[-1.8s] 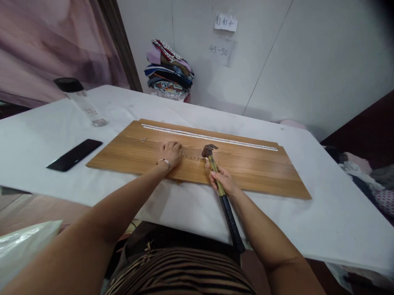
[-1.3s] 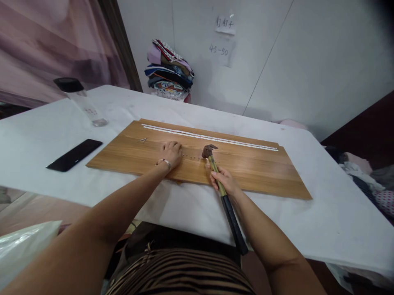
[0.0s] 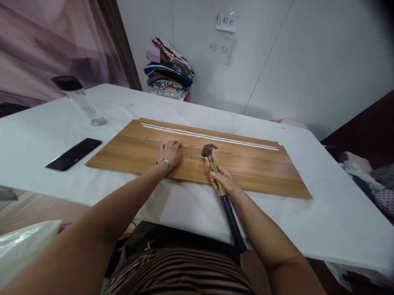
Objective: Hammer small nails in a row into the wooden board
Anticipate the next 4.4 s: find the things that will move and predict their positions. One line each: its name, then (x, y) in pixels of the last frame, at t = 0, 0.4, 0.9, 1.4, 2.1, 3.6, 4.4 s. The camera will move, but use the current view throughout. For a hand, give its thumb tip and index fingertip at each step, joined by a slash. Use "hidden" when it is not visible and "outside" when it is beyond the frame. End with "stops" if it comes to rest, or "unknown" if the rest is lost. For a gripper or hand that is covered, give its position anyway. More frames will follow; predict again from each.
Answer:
left hand: (181, 148)/(183, 147) (181, 148)/(183, 147) (181, 148)/(183, 147) (181, 148)/(183, 147) (181, 148)/(183, 147) (175, 144)/(177, 143) (226, 221)/(216, 216)

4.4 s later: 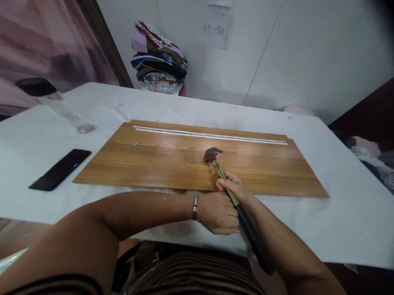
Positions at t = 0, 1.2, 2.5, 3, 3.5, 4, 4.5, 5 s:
claw hammer with yellow and black handle: (236, 203) (231, 203) (218, 207) (219, 209) (224, 212) (222, 210) (225, 212) (221, 211)
left hand: (238, 234)/(226, 227) (191, 133)/(191, 141) (192, 133)/(194, 139) (188, 130)/(187, 135) (190, 131)/(188, 136) stops
right hand: (217, 180)/(213, 176) (220, 178)/(215, 174) (204, 177)/(204, 173) (207, 177)/(208, 175) (214, 179)/(213, 175) (211, 179)/(211, 176) (215, 178)/(214, 176) (209, 178)/(209, 174)

